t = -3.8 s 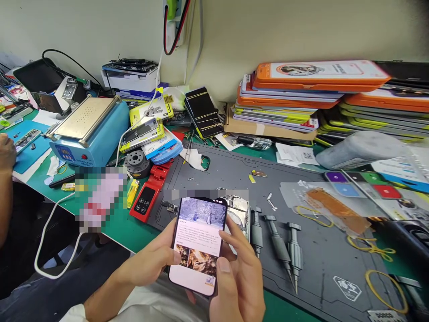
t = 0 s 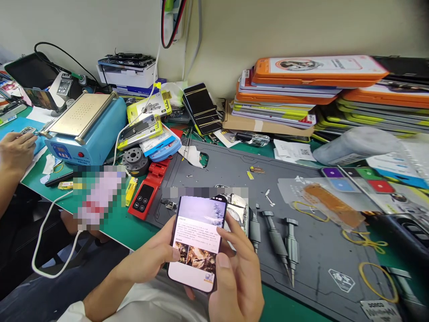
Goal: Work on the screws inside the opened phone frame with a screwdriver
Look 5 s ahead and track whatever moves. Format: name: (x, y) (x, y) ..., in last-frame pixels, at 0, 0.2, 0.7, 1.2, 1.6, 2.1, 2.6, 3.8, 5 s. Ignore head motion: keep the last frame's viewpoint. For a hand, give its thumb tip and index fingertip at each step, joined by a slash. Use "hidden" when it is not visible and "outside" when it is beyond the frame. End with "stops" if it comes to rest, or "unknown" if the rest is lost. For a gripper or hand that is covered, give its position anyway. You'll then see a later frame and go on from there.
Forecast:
left hand: (185, 263)/(198, 222) (185, 263)/(199, 221) (188, 258)/(200, 222) (187, 258)/(200, 223) (183, 265)/(199, 222) (185, 265)/(198, 216) (183, 265)/(200, 219) (185, 242)/(202, 216) (176, 236)/(200, 212)
right hand: (217, 254)/(213, 232) (218, 252)/(213, 233) (220, 252)/(221, 231) (222, 252)/(222, 231) (221, 252)/(223, 229) (218, 255)/(222, 226) (217, 254)/(222, 225) (222, 249)/(229, 222) (219, 253)/(222, 227)

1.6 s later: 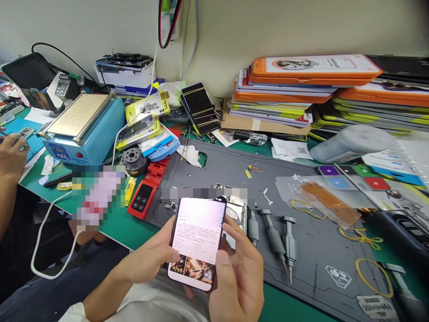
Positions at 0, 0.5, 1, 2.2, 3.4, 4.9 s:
left hand: (182, 264)/(198, 222) (184, 264)/(197, 215) (182, 264)/(198, 218) (183, 241)/(201, 215) (175, 235)/(199, 212) (186, 258)/(195, 212)
right hand: (219, 250)/(222, 228) (217, 253)/(221, 224) (216, 253)/(220, 224) (220, 248)/(228, 220) (217, 252)/(220, 226) (216, 251)/(226, 223)

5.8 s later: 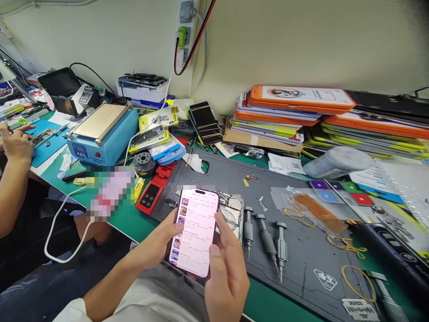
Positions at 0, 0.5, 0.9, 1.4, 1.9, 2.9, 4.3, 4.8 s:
left hand: (188, 221)/(199, 210) (188, 224)/(199, 211) (189, 224)/(199, 210) (190, 226)/(202, 211) (193, 227)/(203, 210) (187, 225)/(202, 211) (181, 216)/(200, 206) (175, 213)/(195, 203)

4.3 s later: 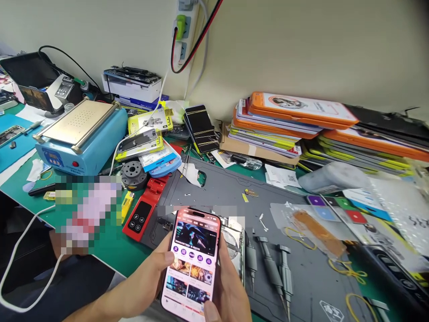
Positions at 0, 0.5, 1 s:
left hand: (178, 250)/(198, 230) (171, 245)/(192, 225) (178, 249)/(189, 221)

